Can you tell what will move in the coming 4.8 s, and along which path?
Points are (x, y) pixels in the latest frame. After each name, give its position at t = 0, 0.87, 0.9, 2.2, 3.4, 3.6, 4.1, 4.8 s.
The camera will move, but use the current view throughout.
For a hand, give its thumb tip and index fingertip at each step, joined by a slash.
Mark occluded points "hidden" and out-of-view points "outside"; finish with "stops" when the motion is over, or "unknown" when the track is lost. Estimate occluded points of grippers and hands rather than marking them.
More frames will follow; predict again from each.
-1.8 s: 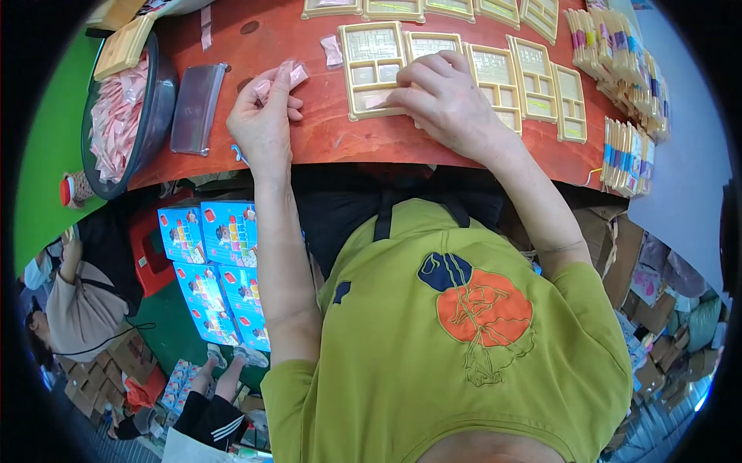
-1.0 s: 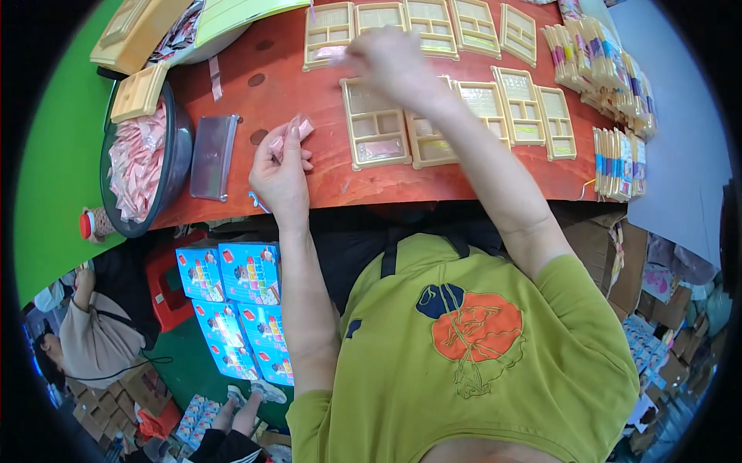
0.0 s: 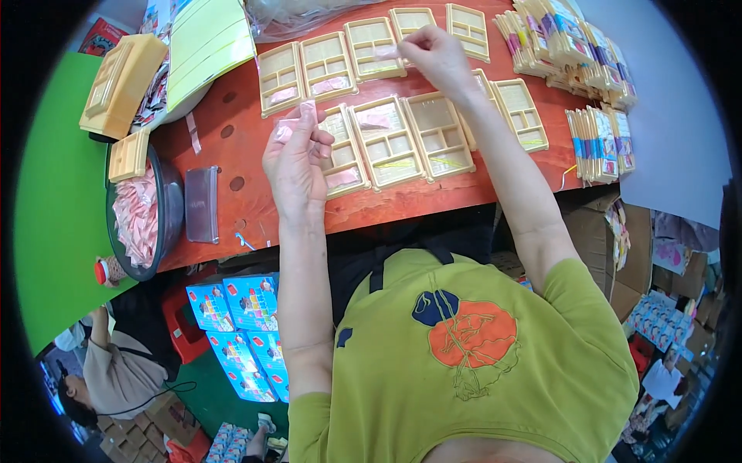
pink sachet: (386, 51) (376, 65) stops
pink sachet: (373, 119) (377, 89) (385, 73) (424, 51) stops
pink sachet: hidden hidden hidden hidden (442, 122) (497, 134) (538, 134) hidden
pink sachet: (294, 123) (310, 140) (309, 139) (343, 121) (395, 136) (429, 151) (468, 173) (474, 124)
left hand: (305, 109)/(307, 108) (340, 116)/(339, 120) (340, 116)/(339, 122) (369, 105)/(366, 103) (422, 123)/(425, 122) (456, 141)/(455, 136) (467, 149)/(473, 134) (339, 212)/(345, 200)
right hand: (398, 46)/(402, 46) (386, 99)/(391, 93) (396, 80)/(401, 75) (472, 37)/(480, 27) (457, 114)/(447, 106) (503, 132)/(496, 127) (533, 135)/(534, 127) (488, 121)/(487, 111)

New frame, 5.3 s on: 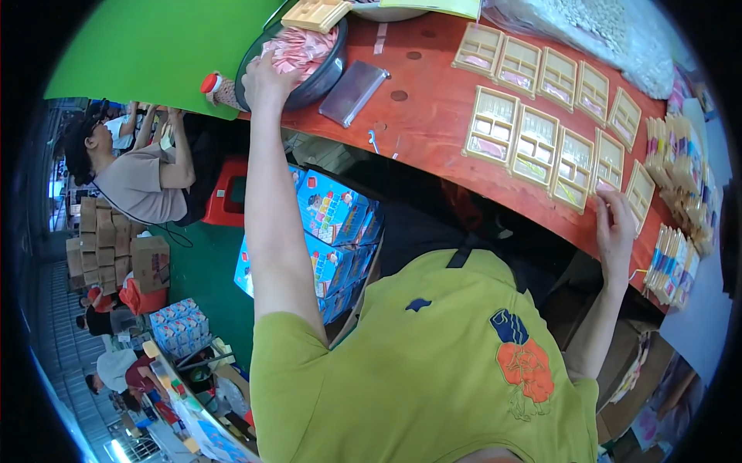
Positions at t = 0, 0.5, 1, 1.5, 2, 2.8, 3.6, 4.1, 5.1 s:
pink sachet: hidden hidden (560, 152) (567, 193) (570, 192) stops
pink sachet: hidden hidden hidden (548, 133) (531, 124) (488, 131) (264, 52) hidden hidden
yellow sheet: (435, 5) (435, 5) (435, 5) (435, 5) (435, 5) (435, 5) (435, 5) (435, 5) outside
left hand: (280, 68)/(274, 58) (259, 62)/(257, 59) (552, 143)/(549, 135) (548, 141)/(544, 132) (524, 131)/(521, 126) (476, 135)/(479, 128) (282, 55)/(279, 51) (348, 0)/outside outside
right hand: (601, 200)/(602, 193) (592, 196)/(593, 189) (563, 142)/(562, 126) (575, 187)/(579, 184) (558, 157)/(558, 150) (500, 135)/(499, 127) (513, 89)/(520, 78) (480, 95)/(481, 86) (439, 18)/(441, 5)

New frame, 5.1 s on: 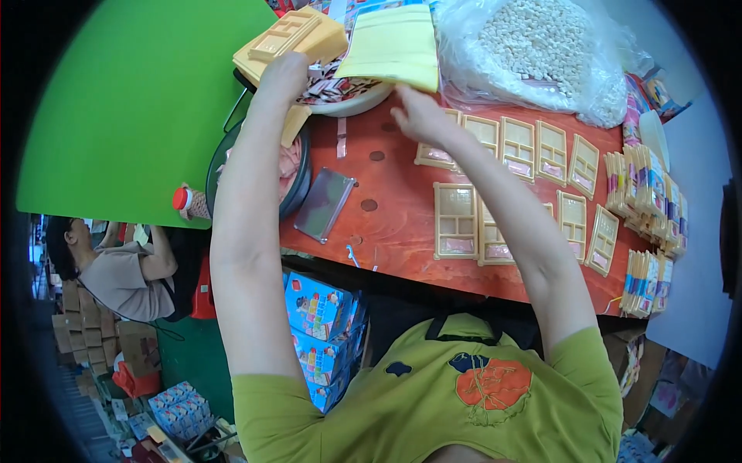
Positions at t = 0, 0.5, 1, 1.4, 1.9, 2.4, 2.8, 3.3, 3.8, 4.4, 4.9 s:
strawberry-print sachet: hidden hidden (422, 151) (465, 206) (455, 242) stops
strawberry-print sachet: hidden hidden hidden hidden hidden (431, 216) (473, 222) (500, 249) (505, 252) stops
strawberry-print sachet: hidden hidden hidden hidden hidden hidden hidden hidden (536, 224) (539, 253) hidden
strawberry-print sachets: hidden (343, 107) (394, 174) (386, 200) (390, 205) (404, 210) (418, 203) (444, 216) (481, 230) (485, 234) (525, 248)
left hand: (299, 74)/(297, 75) (344, 115)/(349, 113) (400, 181)/(403, 182) (389, 205)/(392, 207) (391, 210)/(395, 214) (408, 217)/(416, 215) (423, 209)/(430, 206) (449, 225)/(455, 224) (489, 233)/(491, 236) (493, 237)/(494, 238) (538, 253)/(535, 255)
right hand: (392, 109)/(393, 92) (407, 108)/(399, 110) (414, 165)/(415, 163) (462, 210)/(458, 203) (480, 246)/(465, 238) (443, 216)/(444, 201) (489, 227)/(484, 226) (511, 241)/(516, 229) (539, 231)/(535, 221) (554, 259)/(552, 250) (547, 259)/(543, 249)

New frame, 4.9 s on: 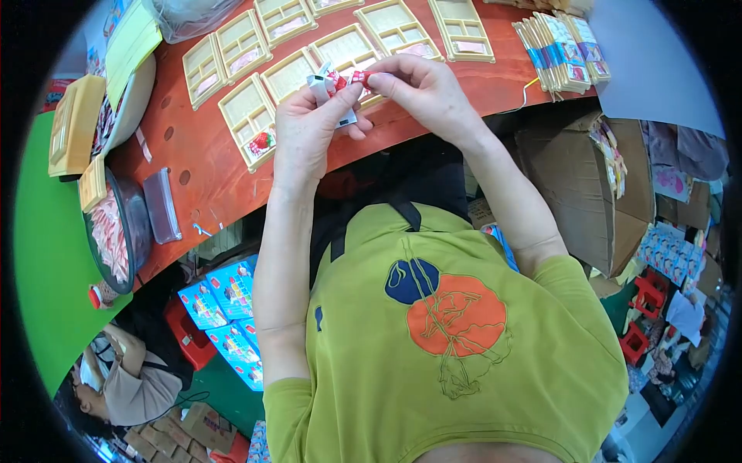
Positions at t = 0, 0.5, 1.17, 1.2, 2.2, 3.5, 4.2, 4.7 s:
strawberry-print sachet: (359, 80) (413, 50) hidden hidden (415, 54) stops
strawberry-print sachet: hidden hidden (394, 54) (402, 50) (460, 46) hidden (476, 46) (476, 46)
strawberry-print sachets: (332, 90) (355, 58) (383, 65) (385, 63) (381, 55) (329, 29) (339, 5) outside
left hand: (350, 83)/(355, 89) (373, 49)/(378, 54) (408, 66)/(409, 73) (408, 65)/(410, 72) (395, 59)/(374, 27) (325, 32)/(318, 16) (324, 16)/(332, 7) (300, 29)/(307, 14)
right hand: (371, 82)/(364, 76) (428, 53)/(420, 52) (401, 49)/(392, 45) (407, 46)/(397, 42) (464, 47)/(468, 43) outside/(350, 9) outside (350, 2)/outside

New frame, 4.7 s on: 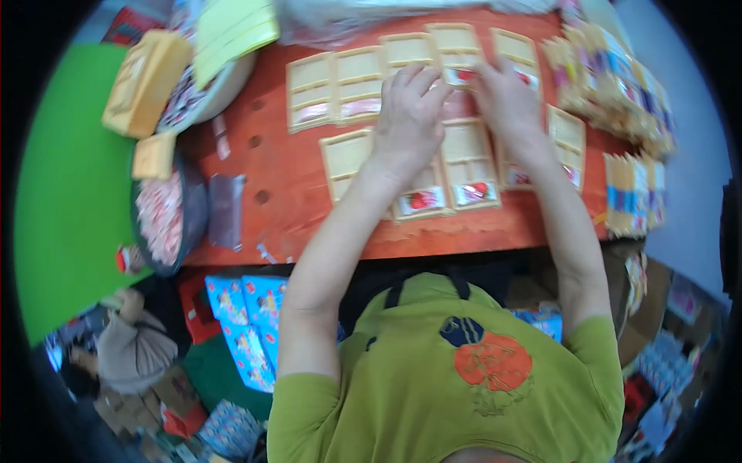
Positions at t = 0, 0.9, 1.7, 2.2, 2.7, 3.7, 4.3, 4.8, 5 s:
strawberry-print sachet: hidden hidden (409, 106) (417, 84) stops
strawberry-print sachet: hidden hidden (348, 126) (335, 115) (364, 95) hidden hidden hidden (351, 105)
strawberry-print sachet: hidden hidden (328, 133) (321, 142) (321, 143) (321, 138) (308, 109) (315, 114) (315, 114)
left hand: (426, 100)/(438, 86) (177, 101)/(176, 101) (358, 125)/(357, 128) (328, 115)/(329, 110) (319, 117)/(327, 106) (310, 133)/(297, 112) (292, 108)/(287, 101) (212, 112)/(216, 105) (220, 78)/(207, 69)
right hand: (475, 83)/(480, 75) (466, 120)/(464, 114) (421, 101)/(422, 99) (430, 87)/(435, 79) (367, 90)/(373, 88) (320, 123)/(323, 118) (315, 98)/(320, 92) (348, 116)/(343, 106) (377, 139)/(371, 128)

